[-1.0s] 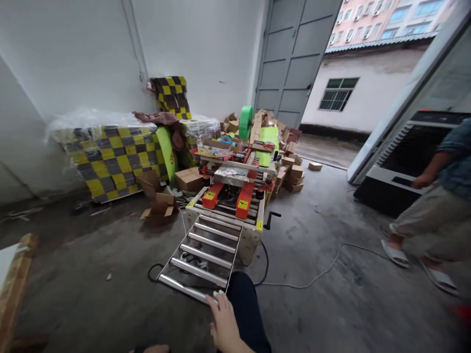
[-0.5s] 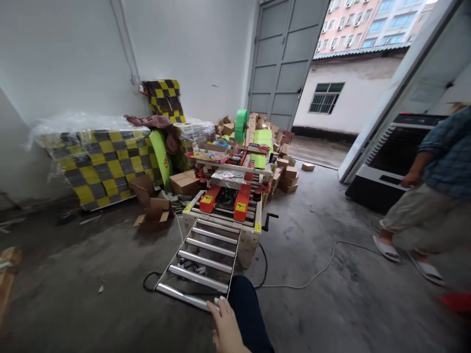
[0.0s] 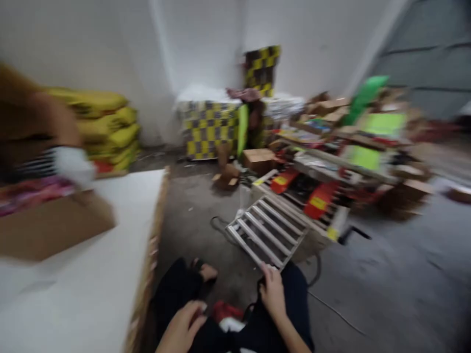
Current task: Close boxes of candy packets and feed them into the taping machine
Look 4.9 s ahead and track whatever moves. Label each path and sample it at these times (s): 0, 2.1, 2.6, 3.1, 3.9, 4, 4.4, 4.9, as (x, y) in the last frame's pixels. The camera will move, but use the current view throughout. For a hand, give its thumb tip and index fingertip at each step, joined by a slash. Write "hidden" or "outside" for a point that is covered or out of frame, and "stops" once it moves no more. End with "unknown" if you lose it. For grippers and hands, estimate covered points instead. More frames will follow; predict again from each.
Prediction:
cardboard box of candy packets: (52, 218) hidden hidden (260, 222) (281, 225) (277, 224) (273, 217) (272, 221)

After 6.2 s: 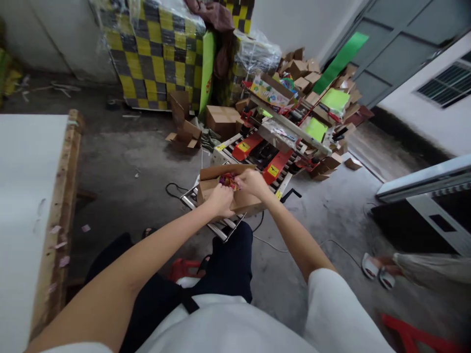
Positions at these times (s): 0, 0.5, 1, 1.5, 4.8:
left hand: (233, 213)/(230, 194) (236, 213)/(231, 195) (211, 221)/(218, 183) (236, 201)/(227, 176) unknown
right hand: (234, 177)/(233, 177) (234, 196)/(228, 187) (228, 196)/(226, 186) (244, 185)/(246, 173) unknown

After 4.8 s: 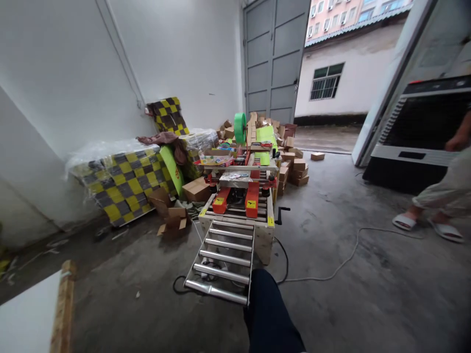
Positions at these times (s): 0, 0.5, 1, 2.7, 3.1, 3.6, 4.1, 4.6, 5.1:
cardboard box of candy packets: hidden (150, 296) (214, 261) (224, 255) (225, 251) (223, 252) (223, 252) (227, 253) (229, 256)

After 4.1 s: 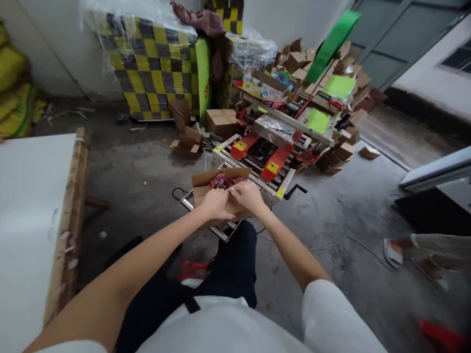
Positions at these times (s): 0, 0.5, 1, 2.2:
cardboard box of candy packets: (223, 193) (226, 196) (226, 199) (260, 152)
left hand: (233, 215)/(227, 194) (235, 213)/(230, 197) (220, 219)/(220, 182) (248, 183)/(241, 167)
right hand: (230, 186)/(230, 188) (225, 195)/(220, 186) (224, 198)/(220, 191) (245, 248)/(247, 240)

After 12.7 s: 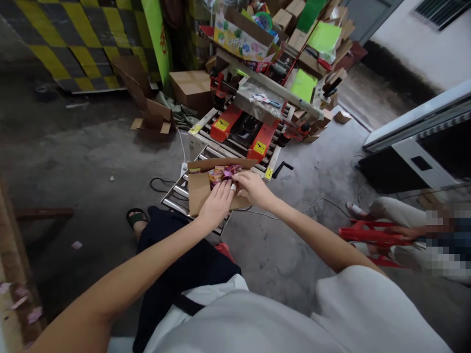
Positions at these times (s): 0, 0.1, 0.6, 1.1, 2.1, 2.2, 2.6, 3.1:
cardboard box of candy packets: (219, 185) (220, 186) (222, 183) (223, 192) (226, 173) (223, 177) (232, 152) (243, 132)
left hand: (229, 209)/(233, 188) (230, 207)/(231, 188) (232, 208)/(229, 191) (222, 210)/(228, 197) (222, 191)/(217, 171) (217, 189)/(218, 178) (206, 188)/(208, 178) (165, 228)/(169, 223)
right hand: (239, 192)/(232, 180) (238, 191)/(225, 186) (229, 169)/(218, 163) (226, 196)/(219, 184) (212, 197)/(219, 170) (207, 209)/(218, 172) (226, 170)/(230, 146) (193, 217)/(195, 196)

